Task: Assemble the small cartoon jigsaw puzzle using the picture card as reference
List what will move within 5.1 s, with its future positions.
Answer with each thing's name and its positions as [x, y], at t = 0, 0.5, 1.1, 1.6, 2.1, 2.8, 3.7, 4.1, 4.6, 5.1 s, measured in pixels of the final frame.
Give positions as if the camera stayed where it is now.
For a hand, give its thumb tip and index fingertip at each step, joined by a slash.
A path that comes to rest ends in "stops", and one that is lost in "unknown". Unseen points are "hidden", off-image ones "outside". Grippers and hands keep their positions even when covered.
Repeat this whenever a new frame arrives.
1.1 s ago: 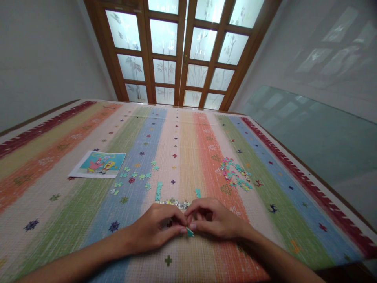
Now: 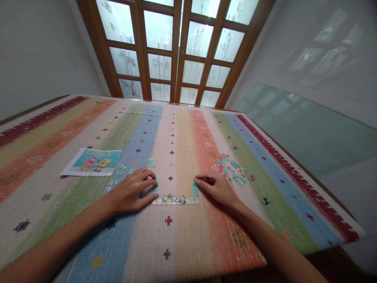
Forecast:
left hand: [157, 194]/[158, 189] [158, 195]/[158, 190] [158, 195]/[158, 190] [158, 194]/[158, 190] [156, 198]/[158, 190] [156, 197]/[158, 191] [155, 205]/[160, 182] [155, 204]/[161, 176] [155, 205]/[162, 178] [154, 201]/[162, 179]
right hand: [196, 181]/[194, 180] [197, 180]/[192, 181] [195, 180]/[192, 182] [196, 180]/[192, 182] [198, 192]/[194, 187] [197, 199]/[196, 198] [199, 205]/[192, 179] [200, 203]/[191, 181] [199, 203]/[191, 182] [199, 204]/[192, 184]

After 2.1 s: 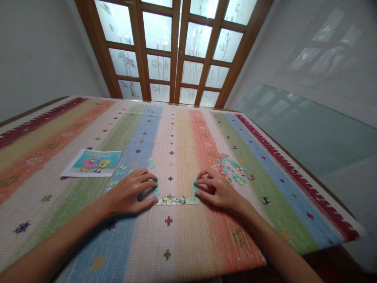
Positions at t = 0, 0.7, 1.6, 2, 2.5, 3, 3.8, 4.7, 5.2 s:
left hand: [156, 198]/[158, 190] [156, 198]/[159, 191] [155, 206]/[160, 183] [155, 205]/[161, 177] [155, 206]/[162, 178] [154, 202]/[162, 179] [158, 197]/[164, 181] [117, 161]/[124, 163] [115, 171]/[111, 175]
right hand: [198, 192]/[194, 187] [197, 199]/[196, 198] [199, 205]/[192, 179] [200, 204]/[191, 181] [200, 203]/[191, 182] [199, 204]/[192, 184] [199, 204]/[192, 184] [198, 205]/[192, 185] [201, 202]/[192, 185]

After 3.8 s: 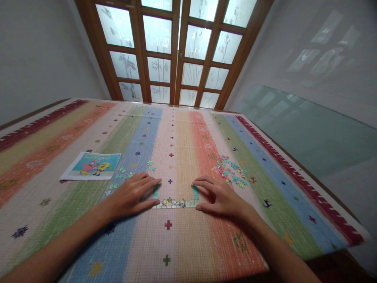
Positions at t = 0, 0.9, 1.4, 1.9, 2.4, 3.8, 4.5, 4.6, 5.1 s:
turquoise puzzle piece: hidden [145, 175] [145, 175] [145, 175] [144, 175] [173, 202] [192, 186] [195, 180] [194, 178]
left hand: [157, 201]/[163, 183] [116, 164]/[124, 165] [114, 174]/[111, 177] [129, 172]/[130, 172] [146, 178]/[144, 177] [169, 199]/[171, 191] [162, 195]/[163, 197] [159, 192]/[160, 195] [158, 191]/[157, 195]
right hand: [199, 207]/[191, 187] [198, 208]/[192, 188] [201, 205]/[192, 188] [199, 203]/[192, 188] [198, 200]/[192, 186] [190, 214]/[181, 202] [195, 187]/[191, 188] [198, 183]/[194, 184] [196, 184]/[191, 182]

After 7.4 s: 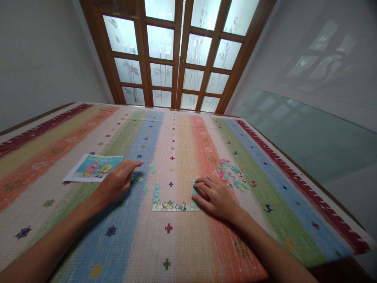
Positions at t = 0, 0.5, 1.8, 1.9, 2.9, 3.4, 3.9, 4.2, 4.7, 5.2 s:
turquoise puzzle piece: [145, 190] [145, 190] [150, 183] [151, 182] [157, 183] stops
left hand: [131, 171]/[143, 166] [118, 166]/[126, 170] [147, 182]/[150, 184] [148, 181]/[152, 182] [156, 183]/[160, 184] [157, 183]/[161, 185] [158, 182]/[160, 185] [158, 182]/[159, 184] [155, 196]/[160, 188] [155, 207]/[161, 189]
right hand: [194, 195]/[192, 191] [194, 195]/[192, 191] [194, 194]/[193, 191] [194, 194]/[193, 191] [194, 195]/[193, 191] [194, 195]/[193, 191] [194, 195]/[193, 191] [194, 194]/[192, 191] [195, 198]/[193, 189] [196, 206]/[193, 188]

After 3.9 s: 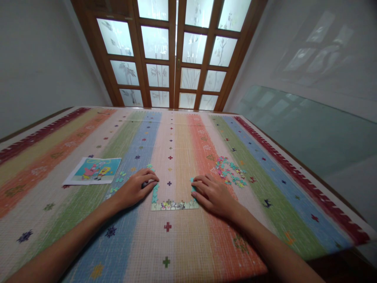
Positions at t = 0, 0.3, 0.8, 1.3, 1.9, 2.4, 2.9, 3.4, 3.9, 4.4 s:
left hand: [156, 182]/[159, 185] [156, 182]/[158, 184] [154, 196]/[158, 187] [154, 206]/[160, 188] [155, 206]/[160, 182] [154, 209]/[160, 181] [153, 212]/[160, 181] [153, 215]/[161, 183] stops
right hand: [193, 193]/[191, 190] [193, 193]/[191, 190] [194, 196]/[192, 188] [195, 204]/[191, 187] [195, 206]/[192, 185] [196, 212]/[191, 183] [197, 212]/[191, 180] [197, 215]/[188, 184] stops

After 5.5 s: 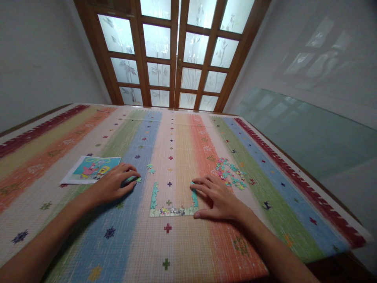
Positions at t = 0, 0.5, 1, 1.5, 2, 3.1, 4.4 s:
pale green puzzle piece: hidden hidden hidden hidden [118, 180] [121, 186] [130, 187]
left hand: [136, 182]/[139, 179] [143, 186]/[145, 180] [120, 175]/[126, 169] [124, 173]/[122, 174] [114, 179]/[117, 179] [119, 187]/[119, 187] [130, 189]/[129, 187]

